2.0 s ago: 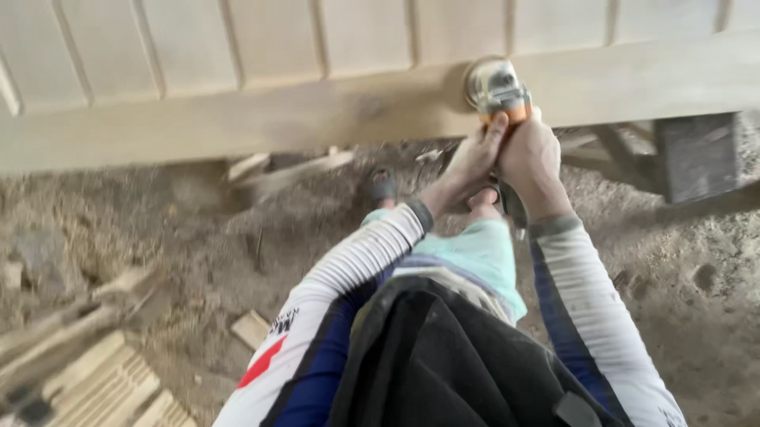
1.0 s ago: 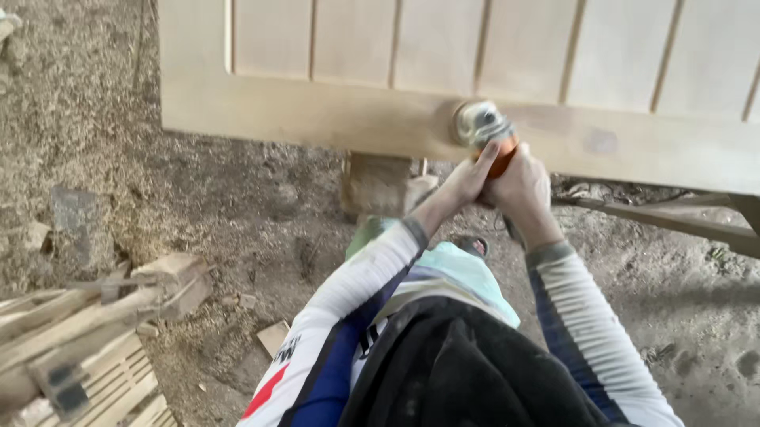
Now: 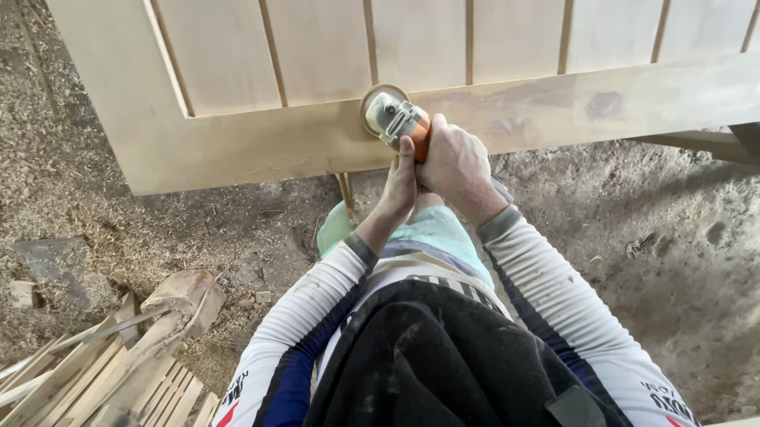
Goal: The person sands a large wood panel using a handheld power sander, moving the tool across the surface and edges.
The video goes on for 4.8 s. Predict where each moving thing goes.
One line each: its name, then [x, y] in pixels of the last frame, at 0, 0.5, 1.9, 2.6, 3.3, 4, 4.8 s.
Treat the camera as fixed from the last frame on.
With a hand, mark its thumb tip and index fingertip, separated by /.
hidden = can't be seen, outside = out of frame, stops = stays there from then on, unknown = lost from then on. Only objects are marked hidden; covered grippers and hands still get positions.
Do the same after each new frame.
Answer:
orange and silver power sander: [405, 125] [421, 131] [361, 142] [445, 135] [459, 124] [496, 116] [334, 157]
left hand: [402, 139]/[425, 134] [424, 146]/[434, 139] [358, 154]/[394, 148] [443, 151]/[457, 149] [457, 136]/[470, 132] [504, 125]/[489, 149] [328, 174]/[353, 155]
right hand: [408, 151]/[434, 136] [428, 157]/[452, 140] [370, 172]/[389, 148] [450, 159]/[475, 144] [459, 154]/[484, 138] [478, 142]/[508, 132] [347, 175]/[364, 161]

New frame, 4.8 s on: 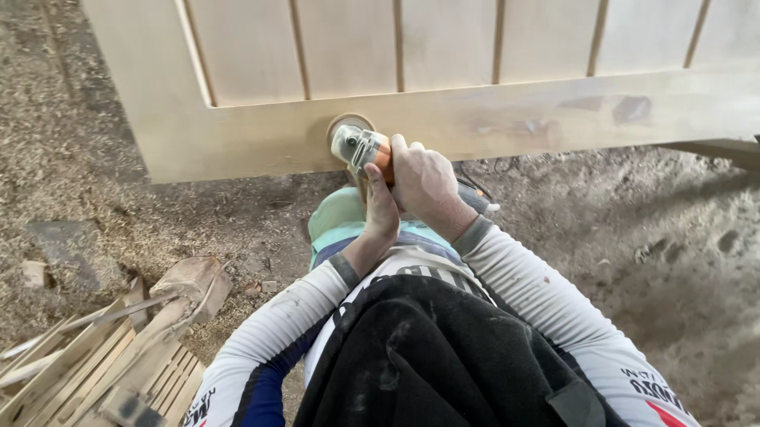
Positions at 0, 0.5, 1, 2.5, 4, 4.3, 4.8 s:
orange and silver power sander: [369, 152] [478, 130] [533, 129] [549, 119] [508, 144] [527, 142] [548, 148]
left hand: [363, 168]/[385, 150] [477, 149]/[485, 138] [535, 142]/[533, 140] [569, 130]/[545, 150] [514, 161]/[510, 152] [533, 159]/[525, 151] [560, 164]/[548, 155]
right hand: [383, 170]/[401, 156] [486, 152]/[511, 139] [539, 150]/[567, 143] [535, 147]/[564, 139] [513, 172]/[541, 156] [530, 173]/[560, 155] [551, 176]/[579, 160]

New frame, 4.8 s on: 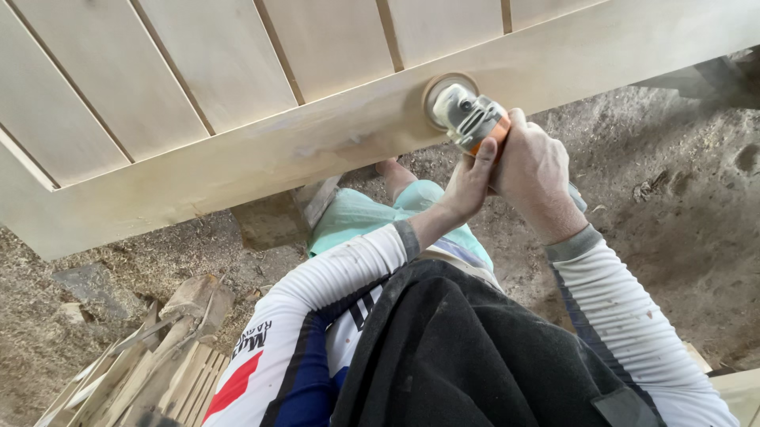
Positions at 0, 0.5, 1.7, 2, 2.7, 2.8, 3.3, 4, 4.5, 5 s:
orange and silver power sander: [479, 125] [500, 127] [509, 135] [530, 106] [349, 145] [356, 150] [448, 136] [450, 98] [379, 137] [494, 117]
left hand: [487, 142]/[488, 130] [513, 140]/[510, 128] [525, 146]/[524, 143] [544, 117]/[534, 130] [353, 164]/[371, 141] [362, 163]/[383, 140] [455, 148]/[464, 134] [454, 113]/[456, 119] [382, 152]/[400, 124] [502, 134]/[504, 127]
right hand: [485, 154]/[510, 133] [508, 153]/[531, 135] [518, 151]/[536, 142] [523, 128]/[547, 120] [369, 168]/[382, 150] [381, 165]/[391, 148] [457, 155]/[474, 142] [457, 125]/[481, 113] [401, 150]/[411, 137] [499, 138]/[520, 130]

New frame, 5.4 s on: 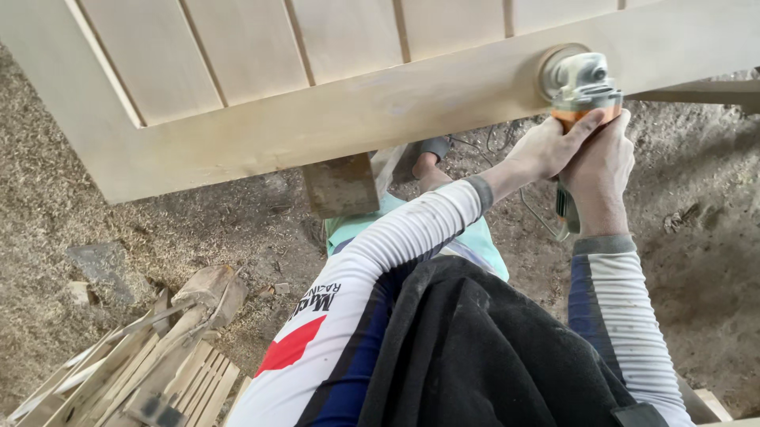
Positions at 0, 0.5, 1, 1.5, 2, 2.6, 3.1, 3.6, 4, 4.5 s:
orange and silver power sander: [585, 100] [437, 84] [361, 138] [382, 136] [470, 135] [536, 131] [610, 115] [706, 97] [555, 96] [374, 134]
left hand: [598, 112]/[578, 129] [438, 97]/[438, 114] [364, 157]/[380, 134] [389, 153]/[401, 132] [476, 152]/[485, 138] [544, 149]/[545, 136] [622, 131]/[606, 125] [720, 108]/[662, 150] [562, 111]/[542, 131] [374, 146]/[395, 129]
right hand: [572, 122]/[606, 119] [425, 123]/[461, 104] [383, 158]/[393, 144] [402, 154]/[412, 138] [483, 157]/[501, 140] [547, 156]/[570, 143] [616, 130]/[634, 134] [671, 117]/[710, 115] [547, 124]/[577, 117] [392, 156]/[408, 141]

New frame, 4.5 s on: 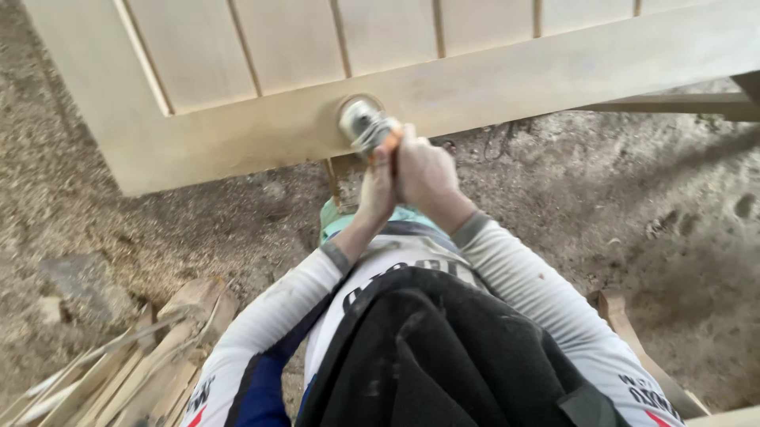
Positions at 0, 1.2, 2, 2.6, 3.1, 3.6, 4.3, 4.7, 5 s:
orange and silver power sander: [375, 136] [578, 116] [627, 81] [391, 128] [551, 108] [646, 91] [639, 130] [523, 147] [388, 174]
left hand: [377, 147]/[394, 133] [589, 129]/[569, 131] [441, 153]/[409, 106] [285, 149]/[234, 134] [327, 145]/[280, 120] [471, 140]/[459, 86] [451, 143]/[425, 94] [357, 168]/[323, 134] [371, 200]/[383, 199]
right hand: [394, 157]/[408, 143] [582, 136]/[606, 129] [595, 127]/[637, 92] [412, 158]/[419, 135] [541, 146]/[571, 117] [625, 129]/[661, 107] [611, 162]/[649, 144] [500, 178]/[537, 157] [386, 203]/[403, 176]

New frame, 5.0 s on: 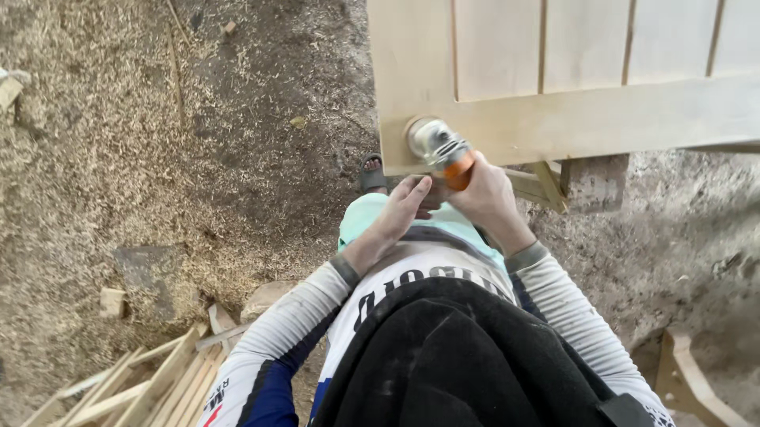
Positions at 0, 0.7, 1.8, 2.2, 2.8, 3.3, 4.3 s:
orange and silver power sander: [449, 155] [389, 174] [451, 179] [513, 185] [452, 169] [356, 183] [530, 162]
left hand: [426, 181]/[434, 184] [387, 181]/[404, 177] [449, 197]/[461, 189] [517, 202]/[516, 192] [454, 190]/[440, 188] [360, 200]/[383, 192] [536, 174]/[543, 175]
right hand: [444, 183]/[463, 160] [374, 197]/[400, 168] [441, 202]/[465, 179] [503, 201]/[527, 195] [431, 190]/[461, 182] [366, 195]/[378, 180] [525, 173]/[543, 171]

